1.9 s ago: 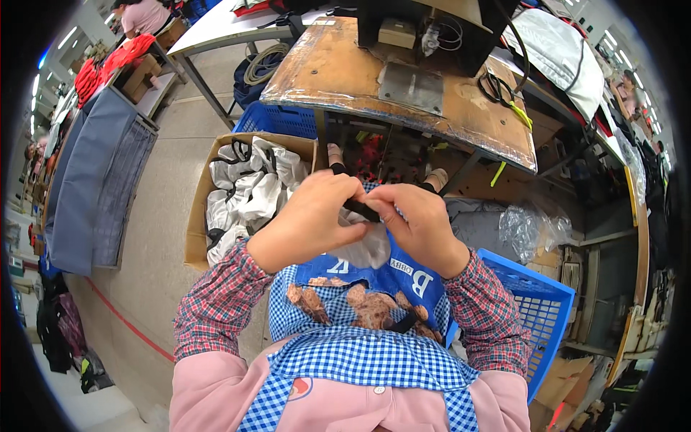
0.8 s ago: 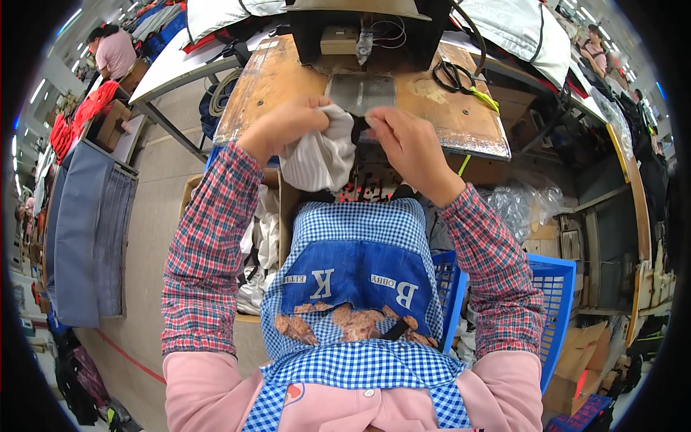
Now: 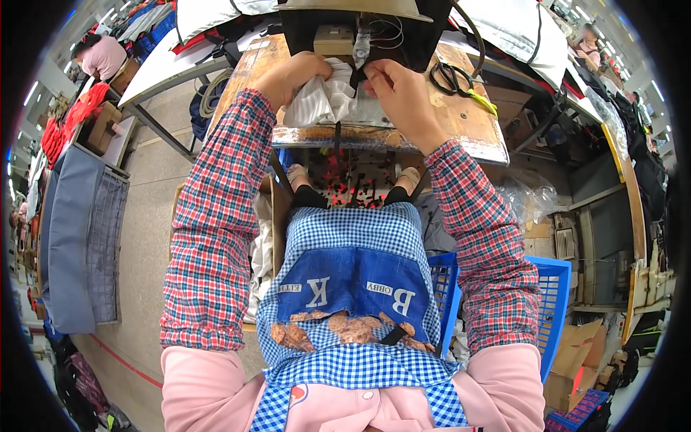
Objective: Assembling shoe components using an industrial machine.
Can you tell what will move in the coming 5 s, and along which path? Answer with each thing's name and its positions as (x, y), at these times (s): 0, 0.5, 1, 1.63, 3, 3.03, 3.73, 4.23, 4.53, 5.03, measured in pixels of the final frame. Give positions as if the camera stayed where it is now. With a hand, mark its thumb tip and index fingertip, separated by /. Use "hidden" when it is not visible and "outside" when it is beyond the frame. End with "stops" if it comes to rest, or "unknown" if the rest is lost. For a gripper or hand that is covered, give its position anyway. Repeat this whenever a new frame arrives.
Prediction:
white fabric piece with black trim: (323, 96) (320, 97) (319, 98) (322, 177) (318, 143) (317, 140) (333, 120) stops
left hand: (328, 76)/(333, 78) (321, 77)/(329, 78) (319, 78)/(334, 69) (331, 161)/(335, 137) (334, 100)/(335, 105) (335, 97)/(335, 102) (341, 76)/(342, 79) (342, 72)/(347, 77) stops
right hand: (370, 72)/(368, 69) (370, 70)/(367, 69) (372, 66)/(366, 69) (349, 142)/(343, 151) (358, 95)/(356, 106) (358, 92)/(357, 105) (365, 72)/(364, 83) (368, 69)/(364, 79) stops

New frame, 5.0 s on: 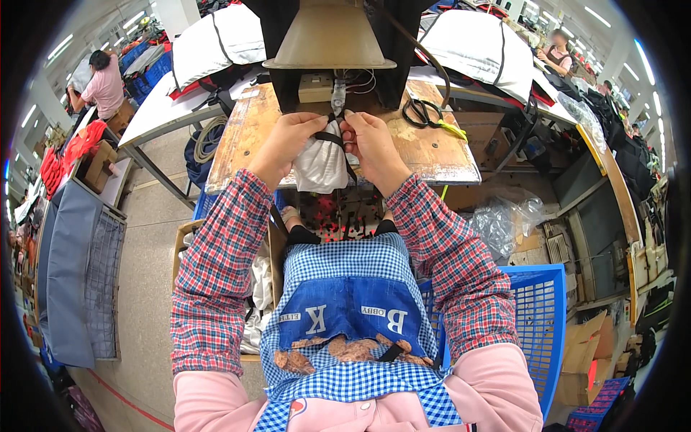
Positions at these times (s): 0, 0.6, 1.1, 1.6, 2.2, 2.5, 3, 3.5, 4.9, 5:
white fabric piece with black trim: (322, 161) (304, 184) (308, 170) (312, 160) (325, 210) (465, 279) hidden hidden hidden hidden
left hand: (324, 118)/(330, 123) (316, 142)/(321, 147) (322, 130)/(323, 132) (323, 119)/(325, 121) (342, 163)/(346, 171) (368, 381)/(394, 357) outside outside (327, 409)/(347, 401) (330, 399)/(348, 390)
right hand: (347, 113)/(345, 121) (345, 150)/(338, 149) (341, 136)/(339, 136) (343, 122)/(338, 125) (347, 179)/(348, 167) (472, 262)/(473, 244) (441, 283)/(450, 275) (410, 286)/(416, 278) (383, 289)/(395, 286) (383, 287)/(395, 284)

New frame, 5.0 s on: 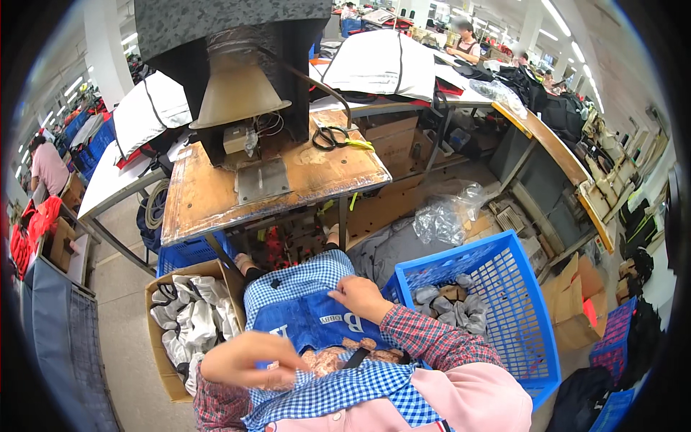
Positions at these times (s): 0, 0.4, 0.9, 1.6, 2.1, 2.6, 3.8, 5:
white fabric piece with black trim: hidden hidden hidden hidden (197, 329) (196, 329) (264, 319) (247, 234)
left hand: (294, 384)/(308, 373) (322, 318)/(323, 312) (308, 325)/(311, 318) (208, 326)/(210, 323) (185, 324)/(176, 320) (179, 324)/(182, 328) (252, 306)/(249, 277) (246, 211)/(249, 210)
right hand: (333, 296)/(344, 291) (343, 289)/(351, 287) (342, 297)/(347, 298) (325, 272)/(325, 262) (330, 252)/(329, 244) (282, 305)/(270, 298) (269, 294)/(252, 290) (265, 200)/(265, 196)

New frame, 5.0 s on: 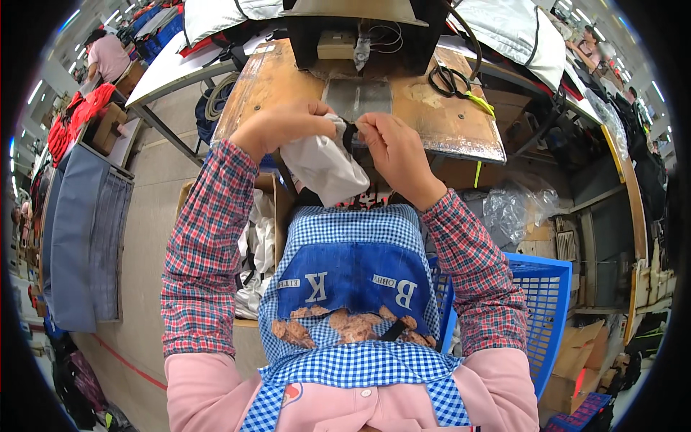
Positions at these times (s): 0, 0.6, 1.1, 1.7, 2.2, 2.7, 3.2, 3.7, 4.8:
white fabric piece with black trim: (325, 164) (330, 114) (331, 105) (326, 108) (327, 122) (335, 175) (328, 204) (330, 202) (353, 118)
left hand: (332, 135)/(335, 134) (343, 78)/(342, 88) (340, 71)/(342, 79) (338, 85)/(339, 73) (339, 97)/(342, 86) (332, 163)/(341, 135) (322, 184)/(324, 173) (334, 163)/(335, 162) (350, 83)/(348, 91)
right hand: (363, 130)/(364, 124) (367, 85)/(369, 86) (368, 75)/(370, 73) (369, 73)/(368, 76) (371, 85)/(363, 93) (353, 134)/(345, 144) (340, 161)/(345, 173) (351, 150)/(354, 162) (368, 77)/(363, 87)

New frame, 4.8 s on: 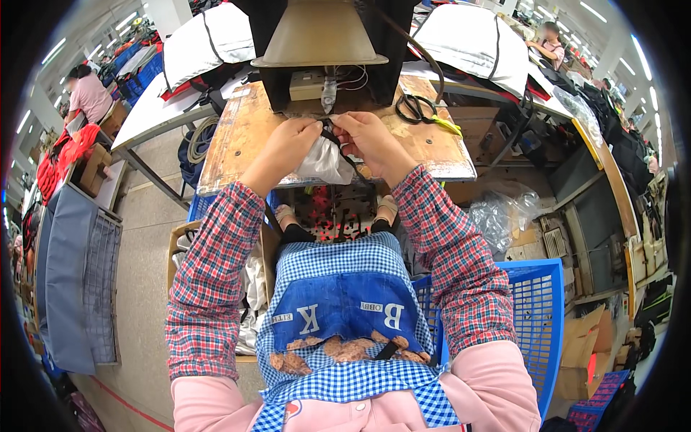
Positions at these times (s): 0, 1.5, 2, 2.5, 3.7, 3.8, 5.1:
white fabric piece with black trim: (325, 158) (326, 150) (327, 149) (325, 150) (322, 149) (317, 163) (327, 256)
left hand: (319, 126)/(318, 132) (320, 118)/(321, 131) (319, 116)/(322, 131) (318, 117)/(324, 130) (316, 116)/(319, 125) (307, 130)/(312, 137) (313, 220)/(326, 219)
right hand: (335, 118)/(332, 127) (337, 110)/(333, 118) (338, 111)/(334, 119) (338, 111)/(334, 119) (346, 104)/(344, 115) (355, 114)/(352, 126) (342, 221)/(341, 205)

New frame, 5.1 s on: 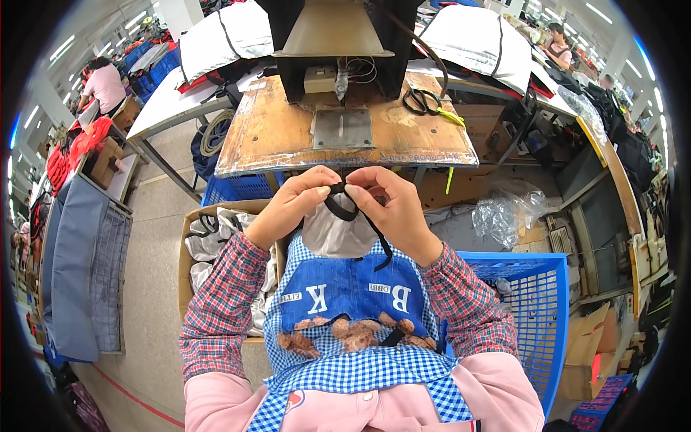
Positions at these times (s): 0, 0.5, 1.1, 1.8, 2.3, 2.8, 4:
white fabric piece with black trim: (338, 227) (355, 255) (367, 274) (380, 284) (373, 283) (371, 281) (365, 285)
left hand: (326, 193)/(338, 194) (341, 225)/(355, 218) (359, 237)/(366, 237) (371, 248)/(379, 249) (365, 241)/(371, 251) stops
right hand: (353, 194)/(352, 180) (361, 230)/(367, 210) (379, 240)/(378, 227) (393, 243)/(390, 241) (385, 246)/(386, 237) (387, 238)/(392, 231) (378, 248)/(381, 227)

